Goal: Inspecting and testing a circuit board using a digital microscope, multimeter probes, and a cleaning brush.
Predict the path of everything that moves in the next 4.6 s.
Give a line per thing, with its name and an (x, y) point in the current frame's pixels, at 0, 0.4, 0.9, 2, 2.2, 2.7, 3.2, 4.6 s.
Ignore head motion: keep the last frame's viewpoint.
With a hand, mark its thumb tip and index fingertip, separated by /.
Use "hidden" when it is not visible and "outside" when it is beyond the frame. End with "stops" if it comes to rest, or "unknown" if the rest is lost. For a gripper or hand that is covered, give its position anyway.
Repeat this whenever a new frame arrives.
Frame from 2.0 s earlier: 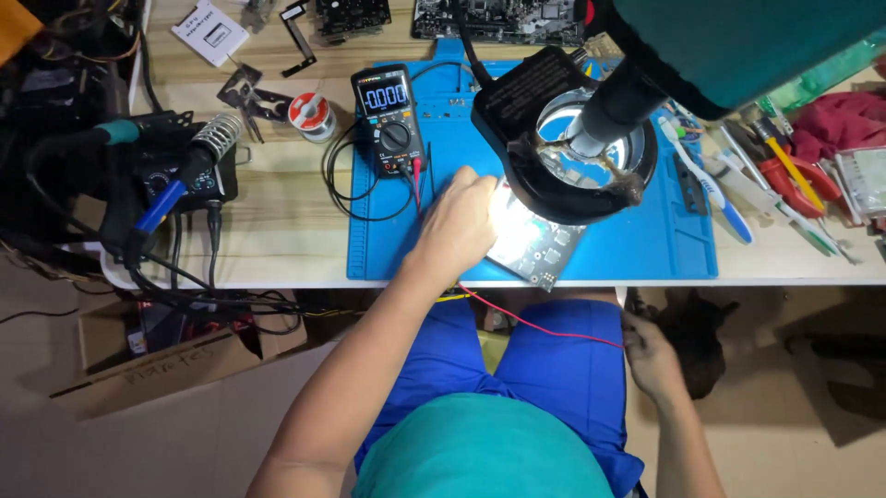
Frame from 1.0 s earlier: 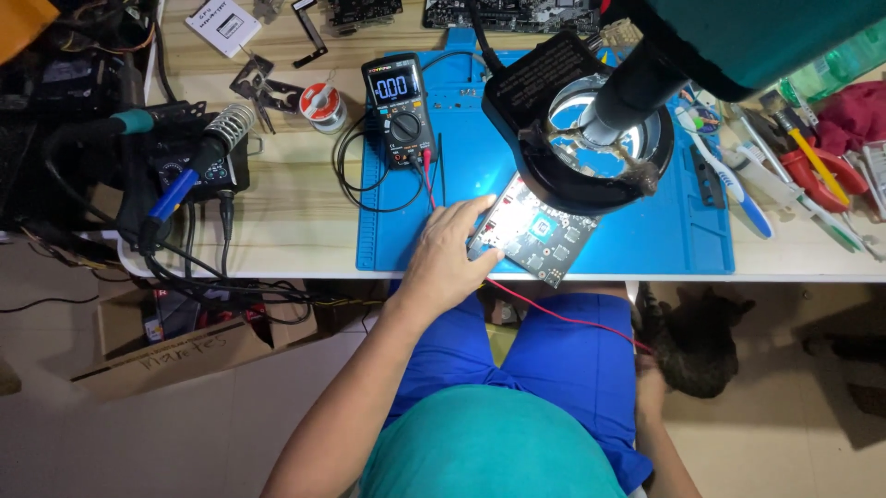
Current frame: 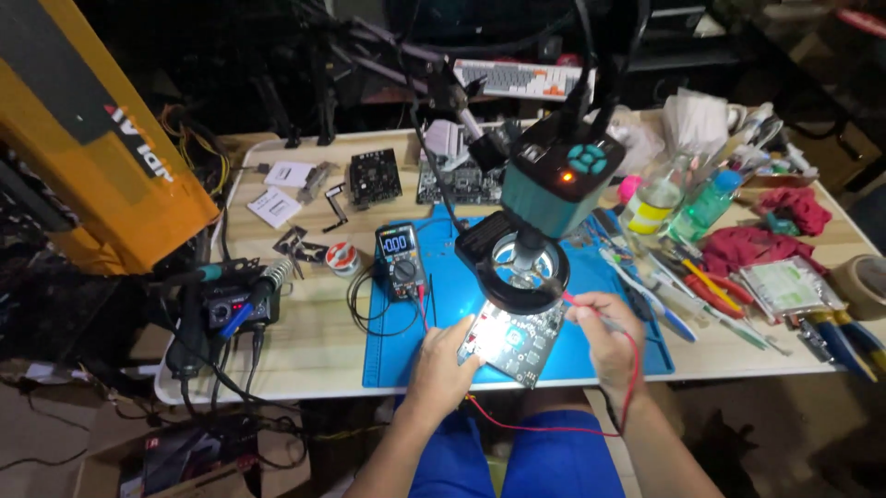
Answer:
graphics card circuit board: (514, 339) (508, 339) (513, 347) (523, 355) (523, 355) (517, 356) (502, 342) (502, 345)
red multimeter probe: (584, 306) (573, 320) (566, 333) hidden hidden (557, 349) (556, 339) (557, 348)
teal digital microscope with ring light: (550, 201) (550, 201) (550, 201) (558, 219) stops
left hand: (480, 356)/(468, 313) (479, 359)/(463, 313) (503, 276)/(477, 228) (545, 266)/(534, 242) (544, 265)/(530, 239) (549, 269)/(531, 243) (449, 335)/(439, 317) (467, 361)/(456, 330)
right hand: (585, 308)/(578, 302) (555, 315)/(546, 314) (551, 328)/(553, 334) (513, 359)/(533, 300) (516, 355)/(532, 300) (534, 336)/(534, 311) (537, 326)/(534, 303) (531, 334)/(525, 323)

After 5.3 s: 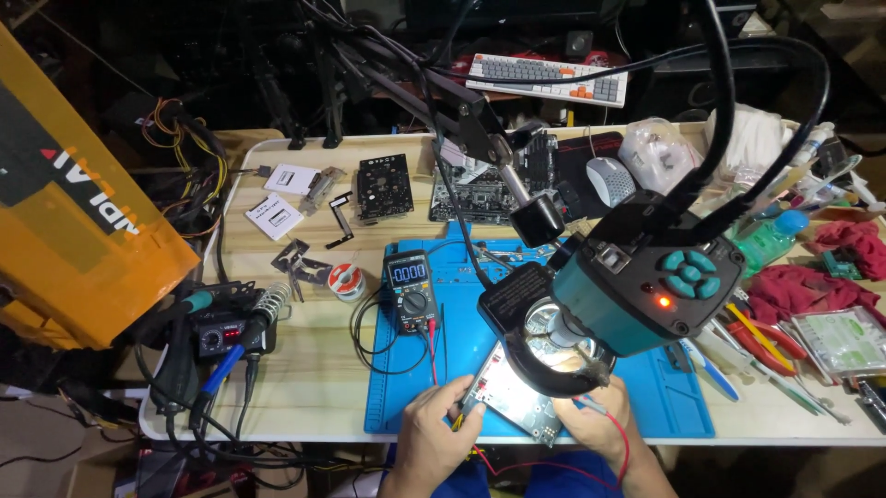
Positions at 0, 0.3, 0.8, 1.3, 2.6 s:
right hand: (554, 384)/(547, 371) (552, 384)/(546, 371) (550, 384)/(544, 372) (549, 385)/(542, 372) (557, 385)/(564, 401)

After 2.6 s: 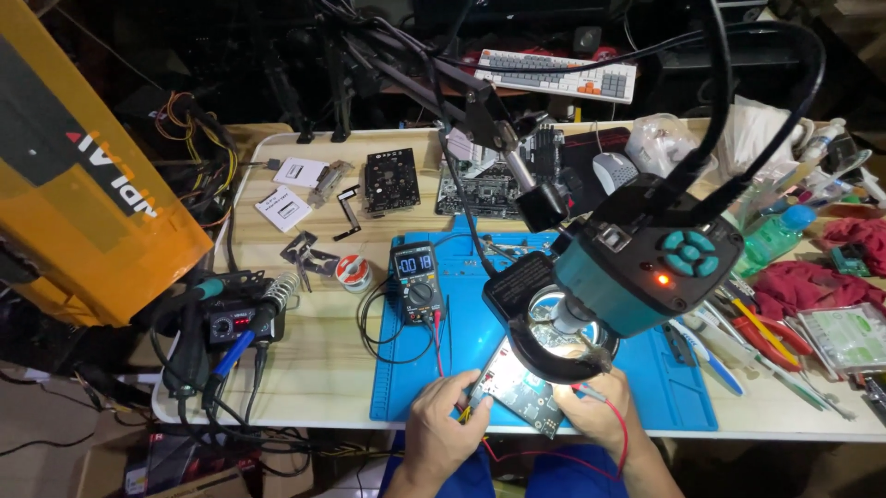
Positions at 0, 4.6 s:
graphics card circuit board: (525, 386) (565, 383)
red multimeter probe: (586, 390) (611, 395)
left hand: (486, 400)/(476, 372) (53, 378)/(75, 363)
right hand: (560, 377)/(566, 392) (595, 390)/(585, 372)

